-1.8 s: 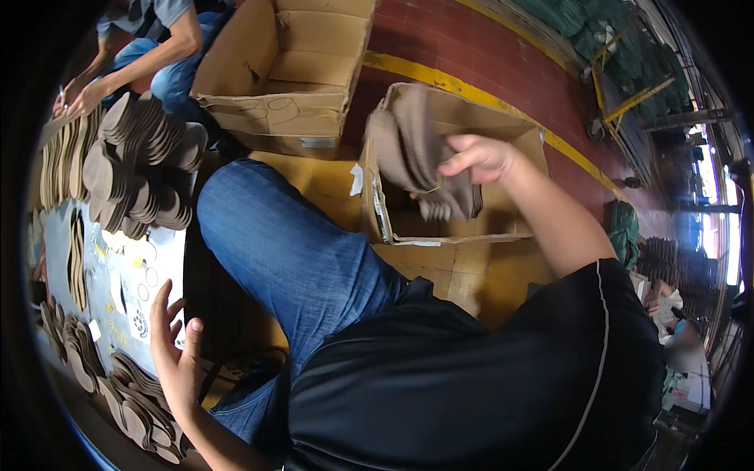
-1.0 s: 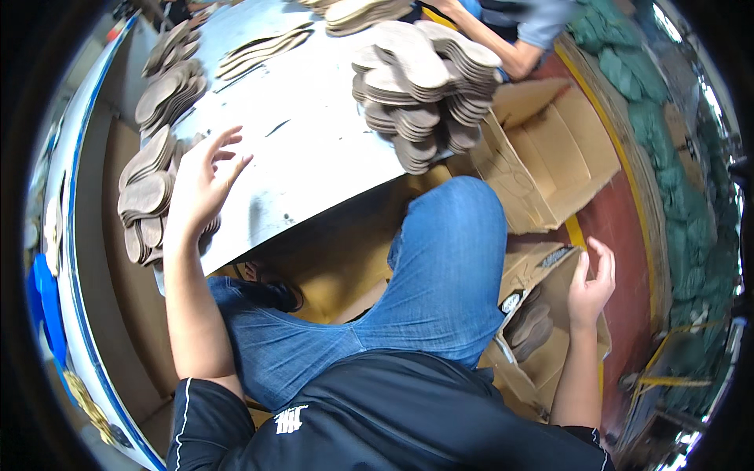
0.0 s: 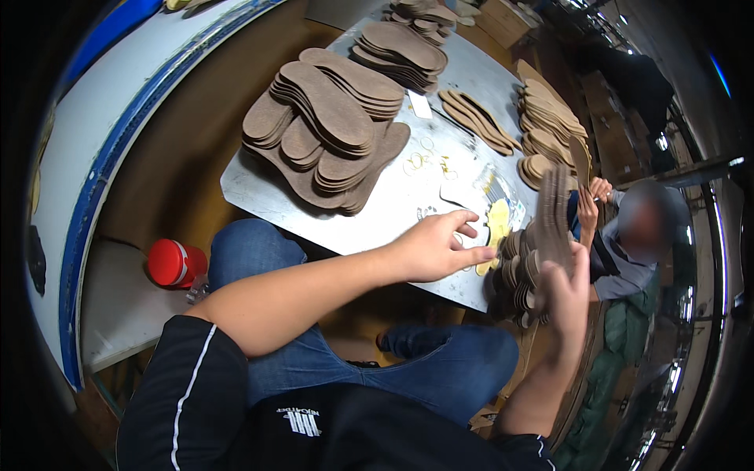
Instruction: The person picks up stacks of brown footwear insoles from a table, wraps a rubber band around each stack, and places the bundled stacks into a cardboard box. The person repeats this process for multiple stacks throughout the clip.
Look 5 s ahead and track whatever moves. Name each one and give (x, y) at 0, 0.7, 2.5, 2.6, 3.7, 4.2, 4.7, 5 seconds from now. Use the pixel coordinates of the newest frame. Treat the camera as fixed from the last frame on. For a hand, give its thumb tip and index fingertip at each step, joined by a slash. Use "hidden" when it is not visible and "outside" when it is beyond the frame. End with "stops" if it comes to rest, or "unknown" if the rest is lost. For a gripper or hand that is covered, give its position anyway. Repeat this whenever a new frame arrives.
stack of brown insoles: (554, 230) (414, 252) (450, 242) (450, 240) (408, 173) (445, 217) (463, 226) (450, 271)
yellow rubber band: hidden hidden hidden hidden (457, 172) (458, 224) (499, 259) (447, 263)
left hand: (487, 253)/(474, 225) (435, 196)/(446, 210) (457, 235)/(449, 245) (456, 232)/(446, 243) (433, 165)/(418, 170) (460, 228)/(432, 202) (429, 234)/(452, 204) (426, 265)/(454, 251)
right hand: (546, 264)/(556, 247) (342, 142)/(348, 119) (445, 263)/(462, 238) (444, 261)/(464, 235) (459, 174)/(460, 176) (468, 223)/(461, 227) (564, 275)/(554, 265) (540, 282)/(529, 256)

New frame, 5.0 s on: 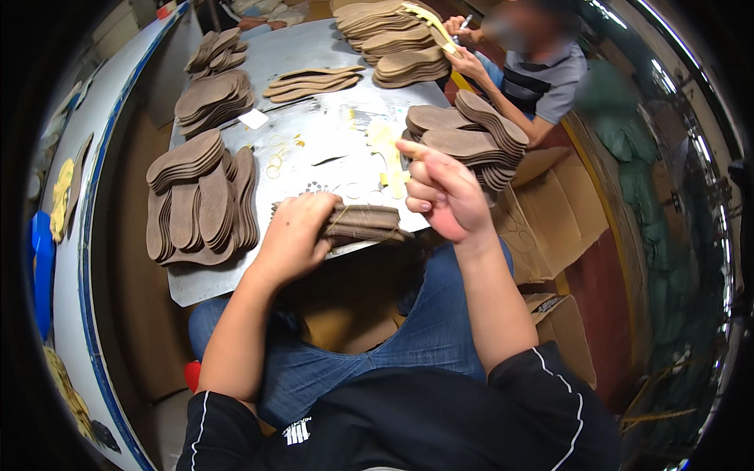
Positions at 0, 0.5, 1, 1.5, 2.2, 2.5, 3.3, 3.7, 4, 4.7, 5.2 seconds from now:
stack of brown insoles: (353, 223) (307, 216) (463, 290) (517, 388) (524, 357) hidden hidden hidden hidden hidden hidden
yellow rubber band: (339, 219) (410, 265) (479, 309) hidden hidden hidden hidden hidden hidden hidden hidden
tangle of yellow rubber bands: hidden hidden hidden hidden hidden hidden (298, 169) (324, 188) (302, 176) (315, 186) (322, 184)
left hand: (326, 236)/(334, 206) (321, 232)/(316, 197) (411, 304)/(404, 248) (308, 189)/(312, 176) (296, 163)/(288, 147) (275, 180)/(268, 175) (301, 177)/(292, 168) (316, 193)/(316, 190) (302, 176)/(301, 173) (311, 193)/(314, 191) (318, 188)/(317, 191)
right hand: (430, 163)/(402, 151) (390, 219)/(392, 224) (486, 315)/(471, 297) (522, 394)/(533, 374) (562, 271)/(564, 257) (342, 188)/(341, 182) (305, 169)/(306, 170) (336, 183)/(333, 180) (336, 175)/(334, 171) (323, 187)/(320, 182) (328, 177)/(324, 172)

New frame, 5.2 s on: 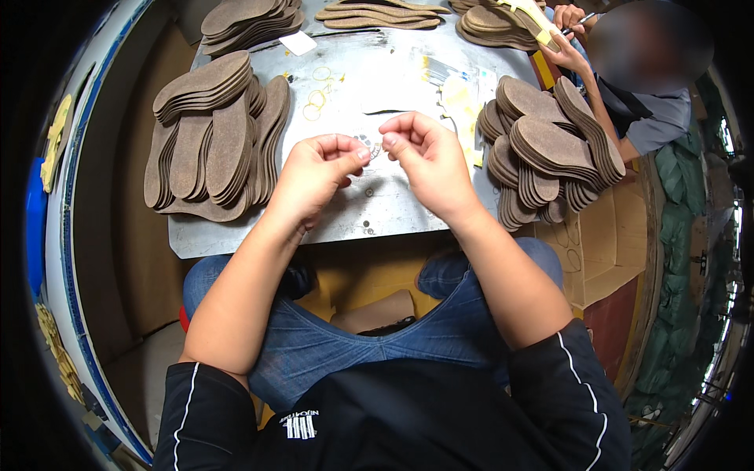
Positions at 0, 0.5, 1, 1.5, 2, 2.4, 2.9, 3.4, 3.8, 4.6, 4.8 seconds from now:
left hand: (368, 149)/(366, 151) (373, 140)/(377, 133) (364, 140)/(365, 148) (364, 146)/(358, 160) (366, 152)/(365, 152) (350, 155)/(346, 149) (363, 150)/(354, 145) (380, 152)/(382, 156) (371, 148)/(371, 154) (372, 150)/(372, 155) (363, 139)/(364, 143)
right hand: (385, 137)/(381, 129) (394, 133)/(390, 125) (398, 127)/(387, 123) (389, 141)/(381, 141) (377, 128)/(378, 127) (346, 79)/(360, 76) (388, 108)/(387, 109) (389, 145)/(384, 143) (399, 129)/(400, 130) (385, 153)/(386, 151) (399, 141)/(401, 143)

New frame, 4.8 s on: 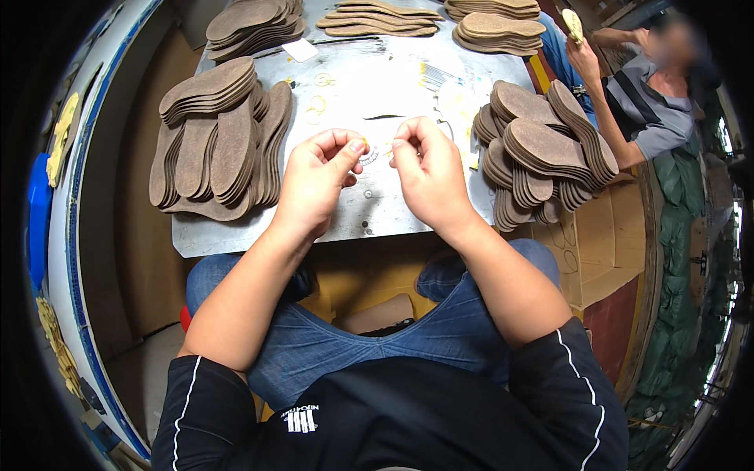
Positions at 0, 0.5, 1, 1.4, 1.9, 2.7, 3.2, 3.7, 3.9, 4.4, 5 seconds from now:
stack of brown insoles: (207, 89) (207, 89) (207, 89) (207, 89) (207, 89) (207, 89) (207, 89) (207, 35) (285, 129) (370, 179) (343, 163)
left hand: (361, 142)/(363, 145) (365, 143)/(366, 147) (365, 146)/(368, 150) (373, 153)/(376, 155) (372, 155)/(373, 158) (323, 133)/(320, 130) (334, 153)/(331, 150) (308, 115)/(328, 116) (250, 99)/(335, 96) (368, 151)/(394, 149) (335, 127)/(362, 128)
right hand: (396, 144)/(398, 145) (387, 148)/(386, 140) (389, 141)/(387, 146) (382, 161)/(381, 152) (381, 160)/(383, 158) (342, 123)/(340, 119) (233, 111)/(230, 78) (281, 25)/(257, 16) (371, 89)/(325, 74) (379, 189)/(400, 157) (564, 143)/(595, 126)

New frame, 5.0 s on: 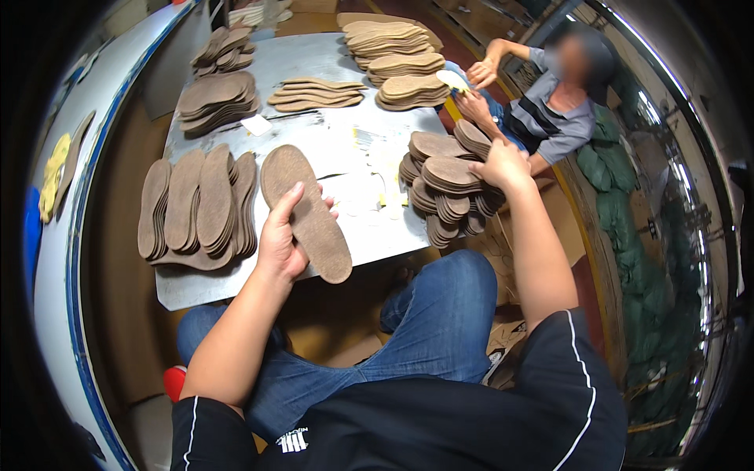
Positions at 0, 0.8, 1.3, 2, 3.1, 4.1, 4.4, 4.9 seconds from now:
stack of brown insoles: (306, 212) (299, 204) (284, 204) (296, 200) (294, 205) (315, 217) stops
left hand: (299, 185)/(317, 185) (305, 187)/(295, 176) (298, 189)/(292, 177) (302, 184)/(309, 188) (305, 199)/(289, 196) (326, 203)/(314, 204) (327, 205)/(312, 205) (316, 196)/(310, 207)
right hand: (474, 168)/(499, 147) (322, 243)/(327, 207) (310, 238)/(319, 212) (318, 185)/(317, 189) (331, 206)/(331, 202) (330, 203)/(331, 198) (329, 201)/(331, 195) (322, 211)/(324, 206)

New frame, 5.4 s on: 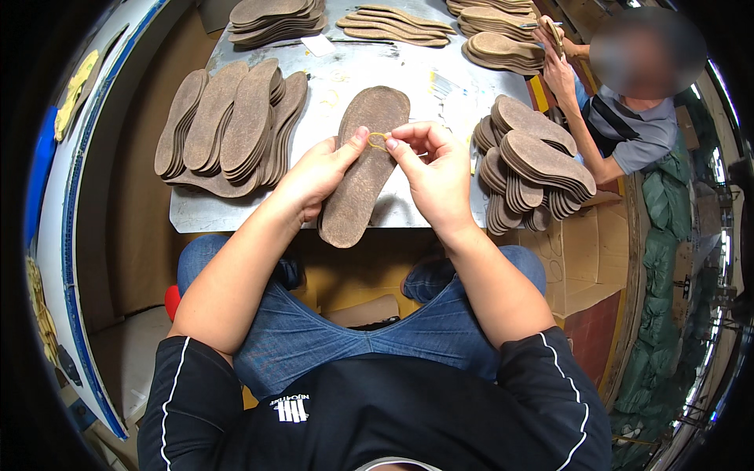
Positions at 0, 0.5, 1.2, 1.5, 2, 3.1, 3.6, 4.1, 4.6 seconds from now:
stack of brown insoles: (364, 165) (364, 165) (388, 155) (392, 165) (299, 118) (531, 396) (498, 386) hidden hidden
yellow rubber band: (377, 140) (377, 144) (402, 150) (372, 146) (319, 142) hidden hidden hidden hidden
left hand: (368, 128)/(368, 153) (376, 144)/(360, 147) (369, 176)/(381, 137) (362, 168)/(378, 117) (285, 86)/(318, 93) (320, 112)/(329, 114) (333, 110)/(337, 113) (343, 123)/(346, 136) (344, 355)/(345, 355)
right hand: (391, 144)/(394, 137) (381, 152)/(383, 146) (486, 101)/(498, 100) (442, 120)/(449, 120) (434, 136)/(417, 138) (536, 395)/(530, 388) (535, 380)/(543, 383) (463, 210)/(455, 199) (318, 180)/(277, 231)

